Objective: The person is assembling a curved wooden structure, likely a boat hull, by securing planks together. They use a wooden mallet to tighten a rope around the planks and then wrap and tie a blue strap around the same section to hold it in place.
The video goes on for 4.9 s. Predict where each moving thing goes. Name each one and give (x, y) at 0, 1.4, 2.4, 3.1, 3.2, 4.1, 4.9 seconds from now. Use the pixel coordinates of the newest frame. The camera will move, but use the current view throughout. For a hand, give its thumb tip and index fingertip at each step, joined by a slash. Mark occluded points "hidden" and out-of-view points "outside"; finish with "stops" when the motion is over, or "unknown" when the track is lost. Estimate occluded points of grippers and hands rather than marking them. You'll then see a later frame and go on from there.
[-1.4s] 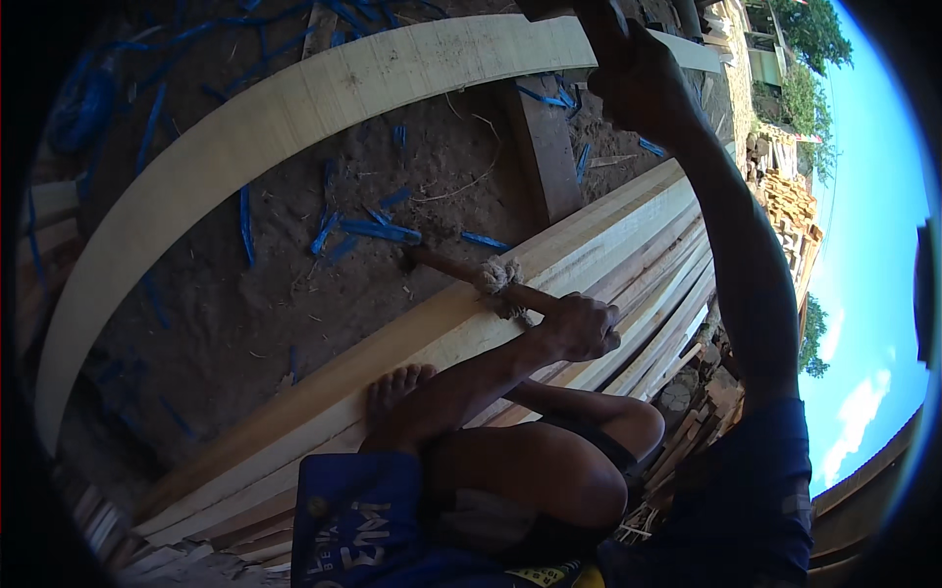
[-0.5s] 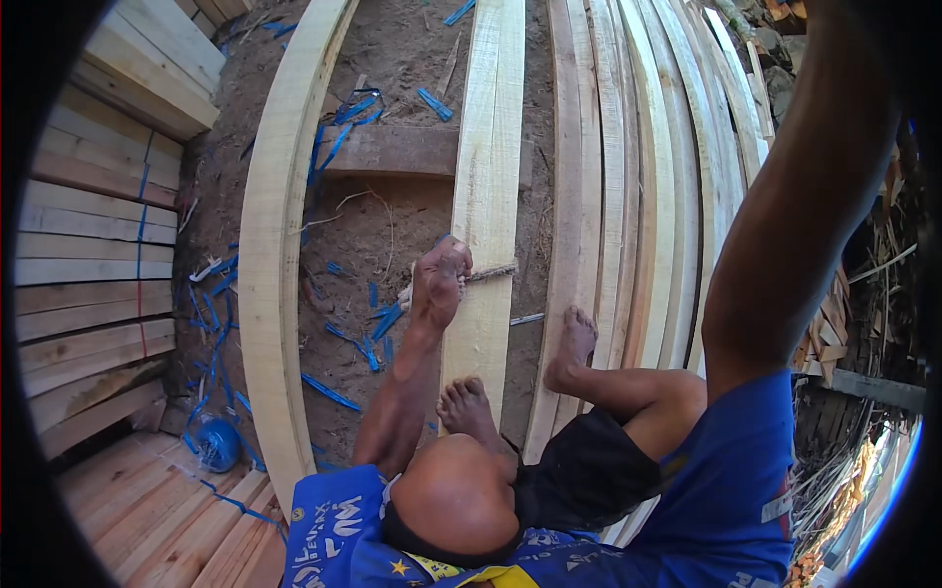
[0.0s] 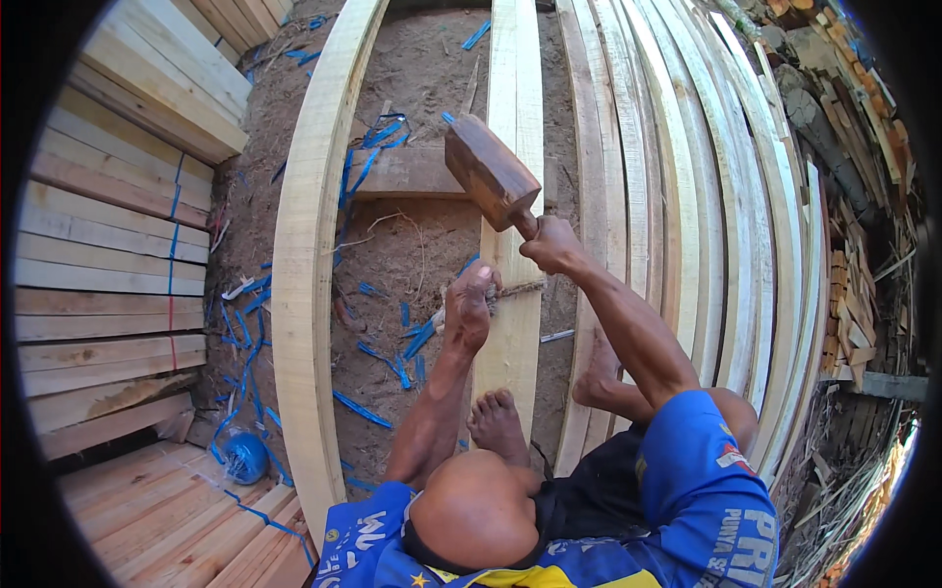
wooden mallet: (496, 179) (607, 209) (598, 189) (511, 189) (595, 199) (656, 201) (656, 201)
wooden tightening stick: (459, 306) hidden (444, 328) (453, 312) (445, 312) (452, 340) (484, 256)
left hand: (480, 270)/(494, 294) (441, 260)/(482, 259) (516, 353)/(502, 353) (513, 335)/(496, 339) (506, 336)/(490, 341) (483, 340)/(492, 307) (388, 471)/(404, 466)
right hand: (530, 252)/(535, 244) (460, 259)/(463, 287) (590, 224)/(586, 227) (549, 254)/(549, 245) (598, 274)/(600, 270) (544, 243)/(553, 213) (487, 259)/(491, 285)

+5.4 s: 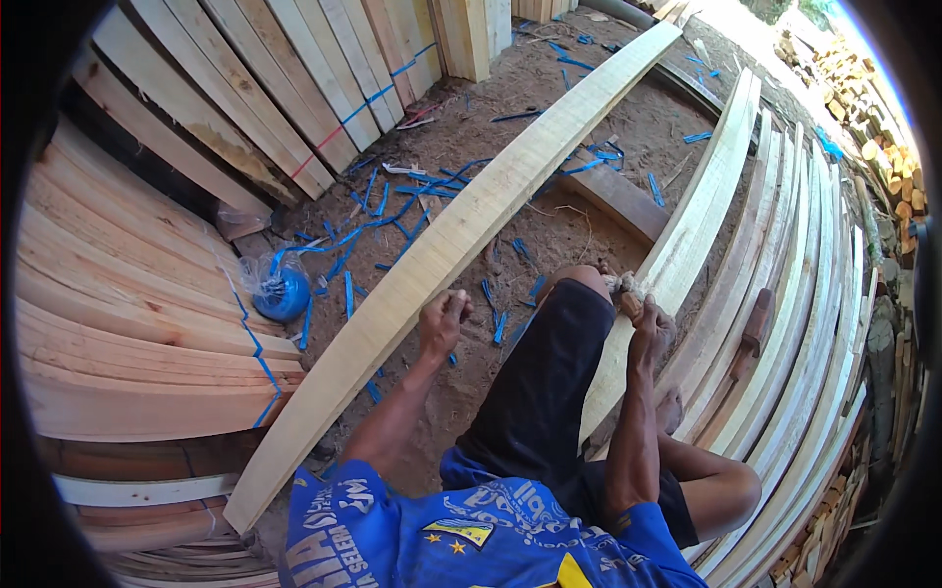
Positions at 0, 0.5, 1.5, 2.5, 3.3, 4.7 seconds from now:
blue plastic strap: (361, 228) (381, 228) (574, 230) (608, 318) (416, 156) (617, 276)
left hand: (460, 291)/(469, 303) (416, 214)/(408, 215) (591, 315)/(590, 302) (418, 169)/(406, 132) (374, 93)/(398, 88) (584, 251)/(577, 255)
right hand: (650, 297)/(638, 322) (653, 319)/(641, 338) (604, 271)/(623, 241) (685, 415)/(687, 408) (721, 349)/(714, 364) (710, 334)/(702, 331)

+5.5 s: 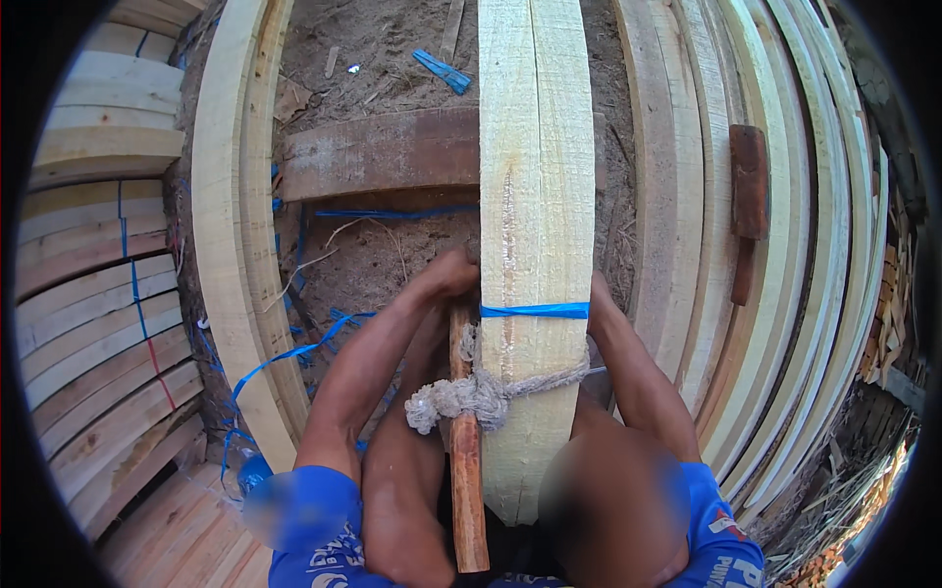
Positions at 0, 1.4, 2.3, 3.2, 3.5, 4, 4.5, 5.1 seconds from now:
left hand: (492, 256)/(489, 265) (474, 288)/(462, 304) (382, 334)/(378, 355) (448, 309)/(435, 321) (462, 320)/(451, 325) (438, 302)/(430, 308) (375, 363)/(367, 374) (477, 301)/(471, 299)
right hand: (567, 247)/(542, 248) (752, 336)/(765, 352) (642, 335)/(638, 335) (690, 376)/(699, 382) (698, 411)/(670, 422) (666, 366)/(679, 369) (633, 231)/(635, 233) (704, 457)/(696, 454)

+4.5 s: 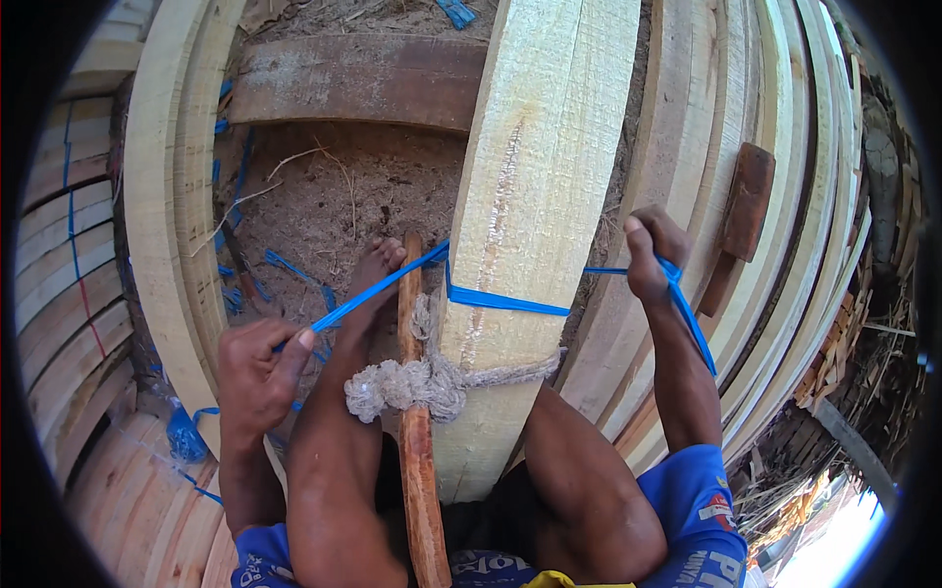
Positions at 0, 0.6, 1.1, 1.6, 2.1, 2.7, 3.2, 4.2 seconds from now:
blue plastic strap: (508, 303) (514, 305) (515, 304) (512, 307) (469, 322) (469, 354) (378, 306) (513, 239)
left hand: (306, 336)/(296, 347) (431, 266)/(424, 262) (266, 352)/(259, 356) (393, 295)/(386, 298) (102, 500)/(100, 495) (449, 228)/(448, 226) (392, 269)/(392, 293) (433, 208)/(440, 217)
right hand: (626, 223)/(625, 223) (673, 489)/(662, 481) (563, 308)/(564, 317) (677, 510)/(648, 482) (562, 315)/(561, 315) unknown

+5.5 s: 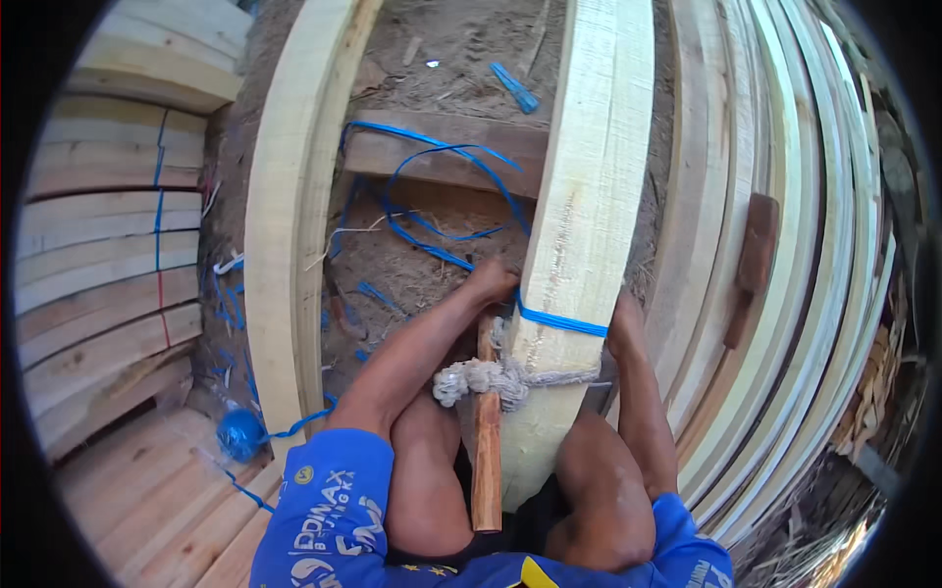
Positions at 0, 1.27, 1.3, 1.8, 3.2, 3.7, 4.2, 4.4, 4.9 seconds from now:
blue plastic strap: (559, 320) (556, 329) (557, 329) (545, 331) (529, 333) (521, 336) (534, 329) (523, 332) (507, 326)
left hand: (519, 282)/(524, 281) (442, 244)/(445, 296) (450, 256)/(440, 310) (438, 308)/(420, 355) (518, 277)/(514, 276) (525, 282)/(525, 267) (538, 271)/(538, 262) (527, 267)/(528, 259) (528, 259)/(529, 255)
right hand: (619, 278)/(593, 279) (607, 281)/(598, 295) (604, 279)/(597, 295) (593, 311)/(587, 323) (555, 263)/(535, 262) (546, 262)/(528, 259) (550, 269)/(532, 265) (538, 268)/(521, 264) (539, 270)/(523, 265)

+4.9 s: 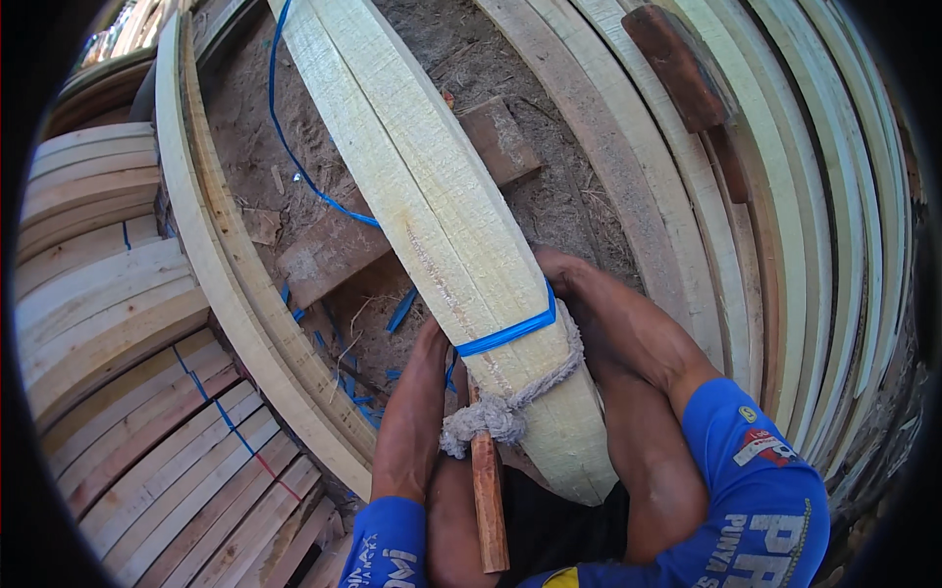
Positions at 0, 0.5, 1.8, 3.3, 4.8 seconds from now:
blue plastic strap: (508, 334) (509, 330) (318, 282) (519, 325) (414, 348)
left hand: (476, 268)/(483, 257) (367, 382)/(401, 420) (437, 383)/(454, 372) (329, 330)/(363, 355) (408, 427)/(384, 408)
right hand: (499, 264)/(488, 267) (583, 235)/(573, 252) (202, 431)/(228, 407) (584, 251)/(568, 261) (433, 373)/(448, 372)

